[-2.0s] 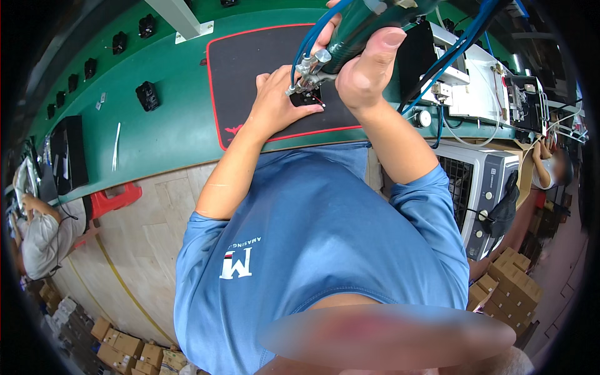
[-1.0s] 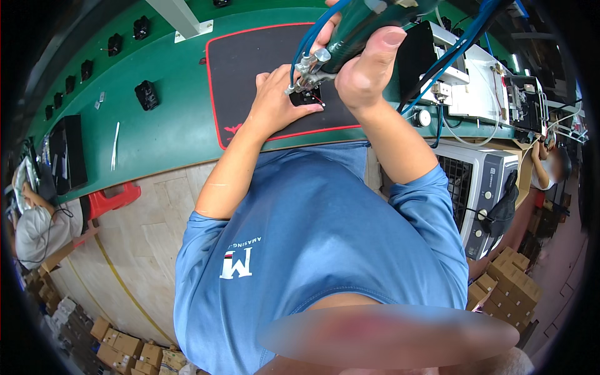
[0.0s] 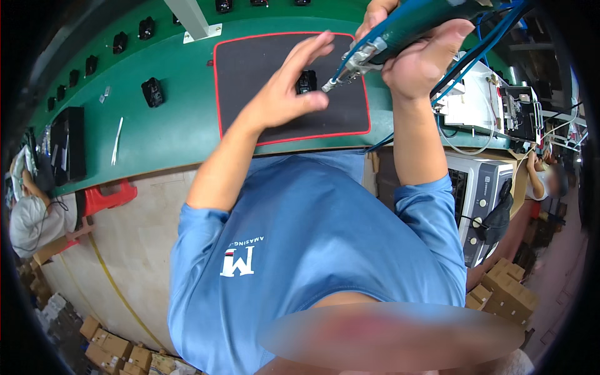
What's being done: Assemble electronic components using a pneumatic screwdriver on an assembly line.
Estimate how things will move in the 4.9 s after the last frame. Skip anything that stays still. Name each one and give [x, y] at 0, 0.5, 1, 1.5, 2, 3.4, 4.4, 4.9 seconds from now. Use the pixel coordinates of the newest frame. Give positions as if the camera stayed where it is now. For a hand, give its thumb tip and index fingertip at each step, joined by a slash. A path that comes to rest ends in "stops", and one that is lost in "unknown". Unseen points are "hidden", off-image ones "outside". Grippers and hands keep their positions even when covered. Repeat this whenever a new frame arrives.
green pneumatic screwdriver: [403, 28] [456, 30] [456, 29] [453, 30] [435, 28] [392, 19] [405, 34] [361, 41]
black electronic component: [306, 82] [306, 82] [306, 82] [306, 82] [306, 82] [306, 82] [299, 87] [304, 98]
left hand: [335, 102]/[331, 33] [434, 68]/[436, 52] [438, 67]/[434, 51] [435, 67]/[430, 51] [425, 61]/[422, 49] [389, 53]/[399, 38] [301, 121]/[298, 61] [314, 115]/[304, 72]
right hand: [493, 35]/outside [368, 94]/[383, 85] [361, 85]/[371, 86] [359, 85]/[369, 86] [359, 85]/[371, 84] [338, 85]/[347, 82] outside [424, 36]/outside

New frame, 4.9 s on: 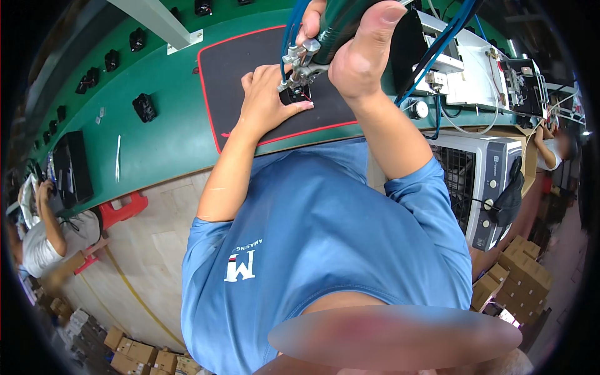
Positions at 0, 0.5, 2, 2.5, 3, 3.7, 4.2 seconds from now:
green pneumatic screwdriver: [336, 28] [339, 24] [424, 45] [420, 51] [419, 55] [347, 28] [342, 37]
black electronic component: [296, 92] [294, 92] [276, 2] outside stops
black electronic component: hidden hidden outside outside [364, 10] [302, 90] [297, 92]
left hand: [308, 108]/[292, 65] [308, 108]/[292, 69] [282, 18]/outside [313, 13]/outside [317, 45]/[317, 10] [310, 104]/[303, 72] [310, 104]/[304, 76]
right hand: [402, 11]/outside outside [442, 74]/[386, 19] [424, 78]/[386, 44] [431, 80]/[383, 38] [385, 30]/[325, 10] [376, 42]/[322, 24]

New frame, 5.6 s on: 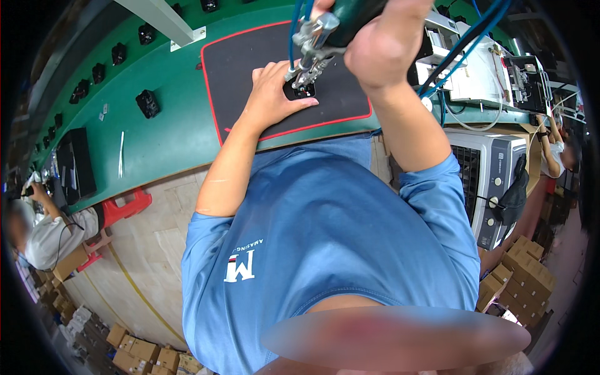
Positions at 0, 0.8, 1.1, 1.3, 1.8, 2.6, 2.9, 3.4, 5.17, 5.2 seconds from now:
green pneumatic screwdriver: [345, 19] [324, 32] [320, 25] [398, 4] [434, 62] [422, 40] [354, 21] [350, 29] [320, 23] [328, 18]
black electronic component: [299, 88] [299, 88] [299, 87] [290, 75] outside outside stops
black electronic component: outside outside outside outside outside [318, 45] [307, 82] stops
left hand: [314, 105]/[302, 63] [315, 106]/[305, 59] [313, 106]/[304, 62] [306, 93]/[295, 50] [282, 4]/outside [313, 74]/[308, 34] [316, 103]/[305, 62] [320, 105]/[310, 69] stops
right hand: outside [349, 26]/outside outside unknown

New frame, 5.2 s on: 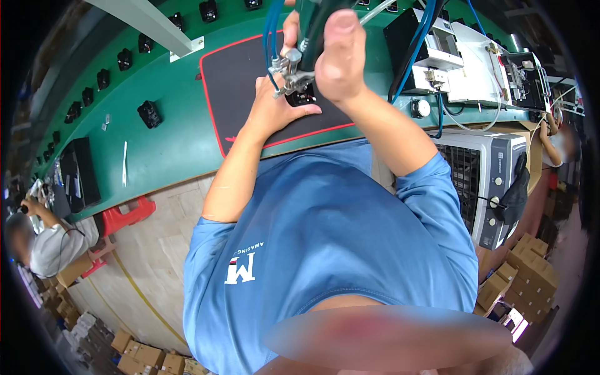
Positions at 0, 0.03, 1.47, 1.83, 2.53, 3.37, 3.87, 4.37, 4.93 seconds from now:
green pneumatic screwdriver: [313, 33] [320, 28] [401, 50] [368, 6] [351, 32] [342, 35] [349, 30] [344, 28] [343, 26]
black electronic component: [301, 95] [302, 94] hidden outside stops
black electronic component: hidden hidden outside [307, 79] [299, 93] stops
left hand: [318, 116]/[306, 71] [317, 115]/[305, 73] [338, 20]/outside [309, 105]/[297, 67] [313, 107]/[304, 72] [312, 108]/[306, 76] [312, 108]/[305, 77] [312, 108]/[306, 79] [312, 111]/[303, 93]
right hand: [357, 19]/outside [370, 8]/outside [397, 76]/[376, 43] [402, 18]/outside [357, 39]/[341, 39] [371, 43]/[317, 22] [371, 36]/[333, 25] [369, 31]/[323, 29] [386, 25]/[318, 11]

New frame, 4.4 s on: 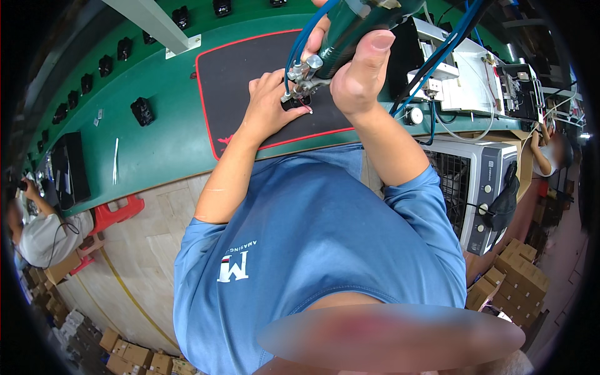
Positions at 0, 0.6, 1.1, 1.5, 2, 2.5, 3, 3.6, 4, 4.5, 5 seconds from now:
green pneumatic screwdriver: [344, 36] [344, 34] [347, 34] [348, 31] [351, 28] [352, 30] [355, 33] [353, 44] [348, 48] [374, 34] [331, 43]
left hand: [305, 112]/[301, 83] [305, 115]/[297, 97] [303, 115]/[296, 97] [302, 118]/[298, 100] [302, 117]/[309, 98] [302, 116]/[308, 97] [303, 117]/[308, 97] [305, 114]/[299, 78] [307, 113]/[299, 76] [308, 115]/[296, 74] [310, 117]/[302, 71]
right hand: [369, 40]/[323, 34] [388, 36]/[319, 17] [390, 40]/[319, 19] [396, 33]/[320, 7] [409, 24]/outside [406, 26]/outside [414, 28]/outside [412, 53]/[329, 22] [395, 53]/[325, 26] [463, 33]/outside [372, 49]/[309, 25]

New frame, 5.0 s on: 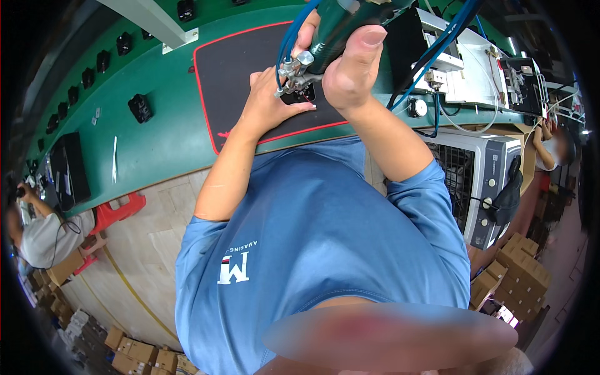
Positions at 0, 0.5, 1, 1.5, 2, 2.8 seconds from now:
green pneumatic screwdriver: [333, 34] [331, 34] [368, 18] [393, 30] [434, 65] [392, 10]
black electronic component: [298, 93] [298, 93] [301, 93] [303, 23] outside outside
black electronic component: hidden hidden hidden outside outside [297, 74]
left hand: [312, 109]/[303, 62] [311, 109]/[302, 67] [309, 109]/[299, 66] [284, 56]/[279, 15] [268, 7]/outside [310, 99]/[294, 52]
right hand: [377, 39]/[310, 15] [370, 42]/[309, 17] [470, 23]/outside [397, 65]/[347, 21] [436, 92]/[401, 49] [410, 25]/outside

